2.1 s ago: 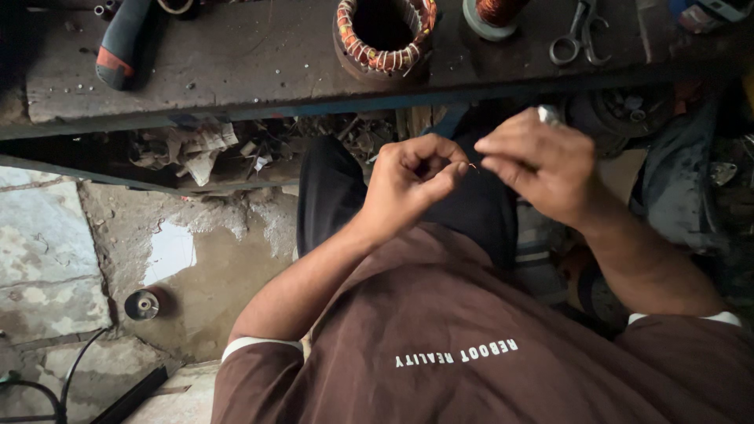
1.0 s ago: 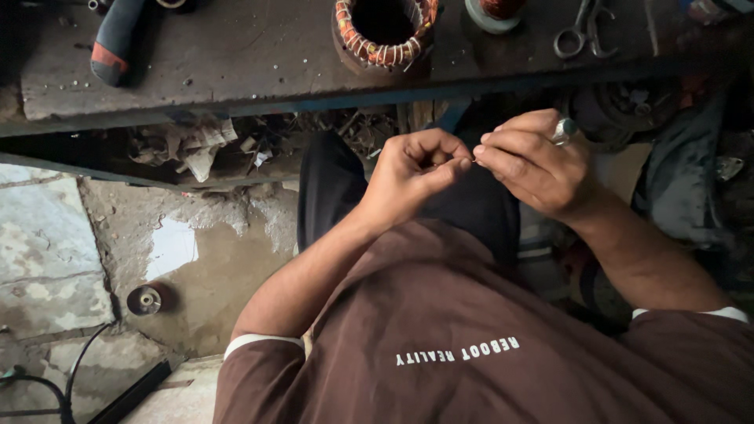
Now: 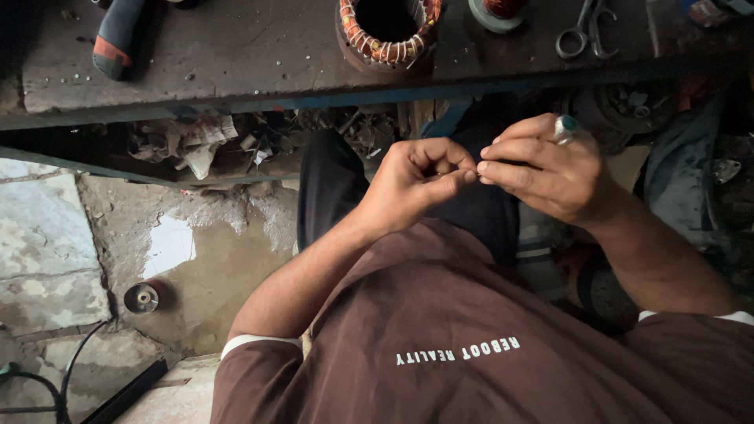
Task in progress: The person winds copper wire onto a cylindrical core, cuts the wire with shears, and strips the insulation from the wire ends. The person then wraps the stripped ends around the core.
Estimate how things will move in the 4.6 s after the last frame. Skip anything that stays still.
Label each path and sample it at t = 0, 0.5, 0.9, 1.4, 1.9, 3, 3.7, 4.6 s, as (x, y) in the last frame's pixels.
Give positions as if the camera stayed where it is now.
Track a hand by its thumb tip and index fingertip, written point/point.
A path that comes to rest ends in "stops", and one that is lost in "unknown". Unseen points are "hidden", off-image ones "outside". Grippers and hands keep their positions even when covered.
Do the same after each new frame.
left hand: (469, 180)/(471, 176) (466, 183)/(470, 176) (467, 185)/(470, 184) (462, 196)/(469, 181) (466, 191)/(467, 184) (461, 191)/(466, 180) (456, 188)/(456, 180) (454, 194)/(461, 181)
right hand: (476, 177)/(481, 167) (489, 178)/(491, 179) (489, 173)/(487, 173) (490, 188)/(489, 181) (485, 192)/(496, 178) (484, 179)/(487, 174) (478, 180)/(480, 173) (483, 185)/(483, 188)

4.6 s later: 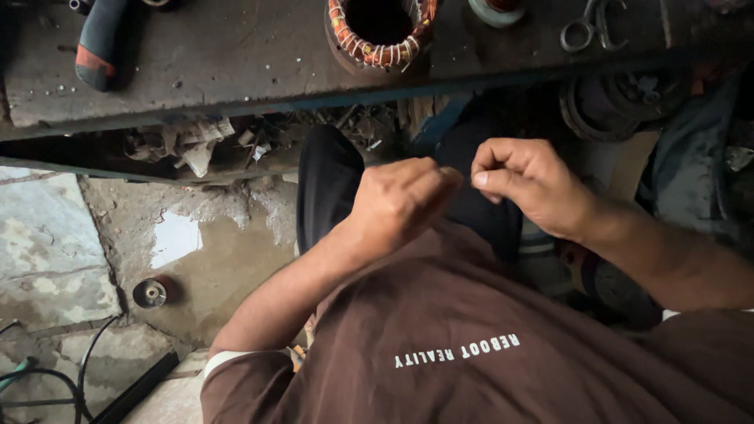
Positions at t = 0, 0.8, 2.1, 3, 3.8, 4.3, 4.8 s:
short piece of thin copper wire: (468, 179) (460, 170) (502, 109) hidden hidden hidden hidden
left hand: (449, 190)/(456, 176) (442, 181)/(441, 169) (383, 146)/(388, 142) (373, 98)/(379, 89) (415, 108)/(415, 101) (400, 99)/(398, 82) (354, 99)/(357, 98)
right hand: (480, 179)/(479, 182) (477, 166)/(480, 169) (519, 105)/(520, 105) (458, 165)/(451, 158) (422, 140)/(416, 132) (425, 156)/(425, 158) (427, 185)/(426, 183)

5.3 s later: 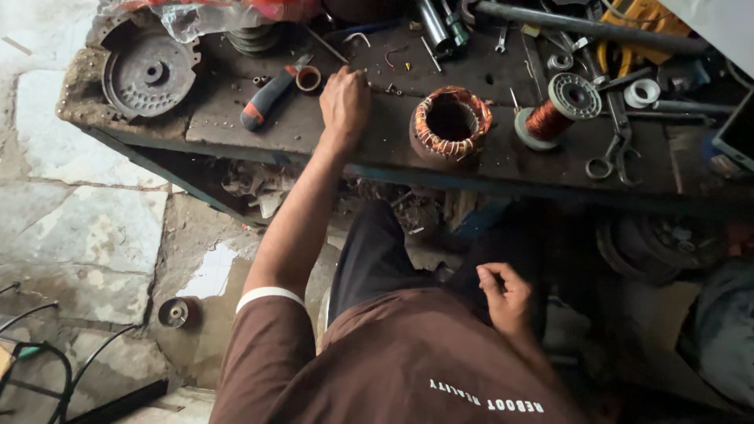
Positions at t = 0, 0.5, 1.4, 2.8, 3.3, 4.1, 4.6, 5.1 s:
short piece of thin copper wire: hidden hidden (606, 243) outside hidden hidden hidden hidden
left hand: (365, 84)/(364, 82) (440, 76)/(444, 82) (523, 153)/(531, 137) (367, 127)/(361, 130) (367, 137)/(362, 143) (362, 144)/(358, 150) (487, 295)/(485, 284) (448, 257)/(447, 258)
right hand: (482, 271)/(481, 269) (542, 239)/(538, 237) (565, 207)/(583, 181) outside unknown

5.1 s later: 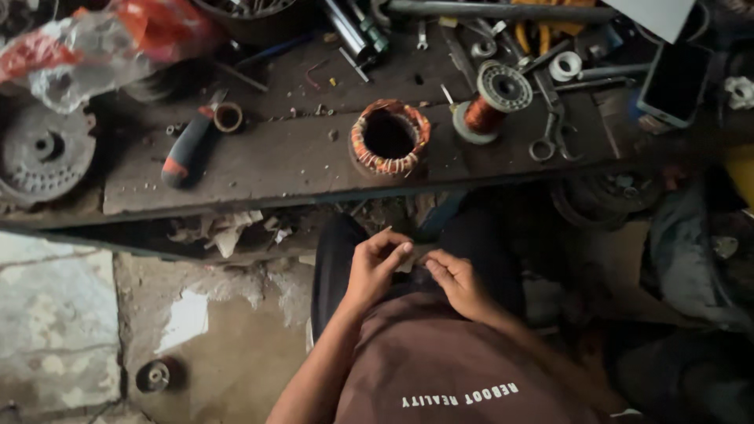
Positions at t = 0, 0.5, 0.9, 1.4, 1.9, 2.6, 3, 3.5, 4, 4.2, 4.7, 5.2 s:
stator core with copper windings: (389, 141) (389, 141) (389, 141) (389, 141) (389, 141) (389, 141) (389, 142) (399, 134) (396, 135) (396, 138) (397, 158) (404, 140)
spool of copper wire: (489, 105) (489, 105) (489, 105) (489, 105) (489, 105) (489, 105) (489, 105) (489, 105) (489, 105) (489, 105) (491, 123) (513, 58)
left hand: (409, 246)/(408, 246) (378, 225)/(391, 218) (393, 230)/(408, 229) (377, 238)/(379, 225) (409, 256)/(414, 258) (307, 197)/(308, 193) (373, 158)/(340, 121) (386, 156)/(364, 129) (389, 158)/(363, 129) (387, 159)/(363, 134) (387, 171)/(360, 146) (389, 153)/(365, 133)
right hand: (429, 264)/(420, 263) (439, 254)/(428, 256) (430, 268)/(420, 270) (432, 270)/(425, 268) (422, 278)/(416, 276) (439, 263)/(437, 260) (430, 159)/(443, 128) (415, 174)/(433, 119) (413, 175)/(430, 125) (413, 176)/(431, 125) (534, 94)/(514, 84) (464, 150)/(469, 143)

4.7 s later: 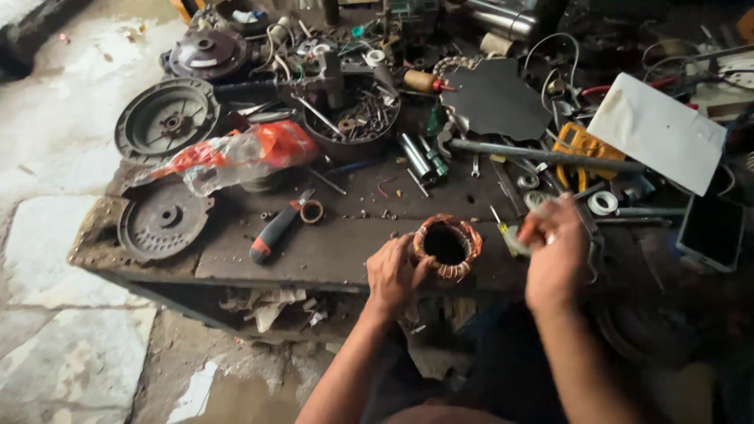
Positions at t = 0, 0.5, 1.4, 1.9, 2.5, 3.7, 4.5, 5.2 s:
stator core with copper windings: (447, 247) (455, 234) (449, 224) (447, 225) (439, 217) stops
spool of copper wire: (533, 231) (557, 184) (612, 175) (641, 193) (633, 185) stops
left hand: (435, 257)/(415, 232) (439, 242)/(421, 222) (431, 230)/(421, 214) (430, 228)/(420, 215) (398, 223)/(395, 220) (402, 321)/(410, 310) (486, 401)/(468, 394) (398, 300)/(390, 290)
right hand: (574, 216)/(556, 203) (508, 250)/(512, 245) (578, 200)/(622, 197) (614, 219)/(626, 223) (454, 341)/(461, 331) (482, 324)/(481, 322) (498, 317)/(493, 318) (535, 304)/(530, 305)

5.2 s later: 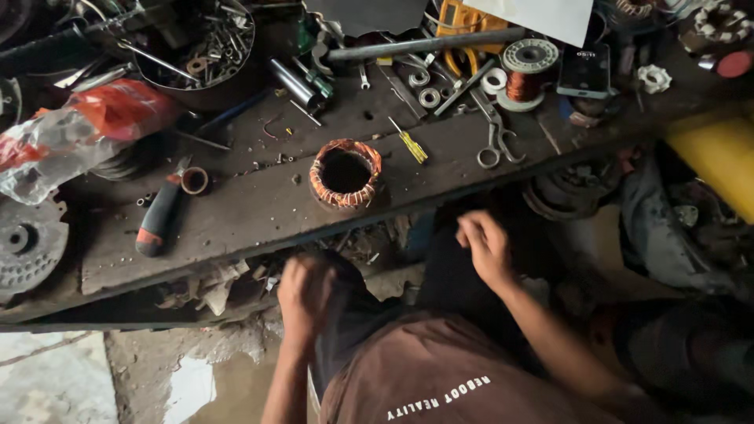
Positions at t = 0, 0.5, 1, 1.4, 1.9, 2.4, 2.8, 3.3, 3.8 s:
stator core with copper windings: (345, 177) (340, 176) (342, 176) (319, 174) (339, 181) stops
left hand: (333, 273)/(321, 268) (366, 212)/(301, 157) (362, 210)/(298, 156) (378, 235)/(352, 201) (321, 166)/(303, 154) (267, 169)/(252, 162) (197, 219)/(259, 172) (201, 208)/(237, 159) (287, 190)/(281, 173)
right hand: (465, 225)/(460, 227) (389, 130)/(387, 139) (382, 130)/(381, 138) (381, 137)/(381, 145) (379, 145)/(389, 154) (376, 154)/(390, 153) (388, 148)/(401, 133) (389, 151)/(398, 139) (389, 153)/(392, 151)

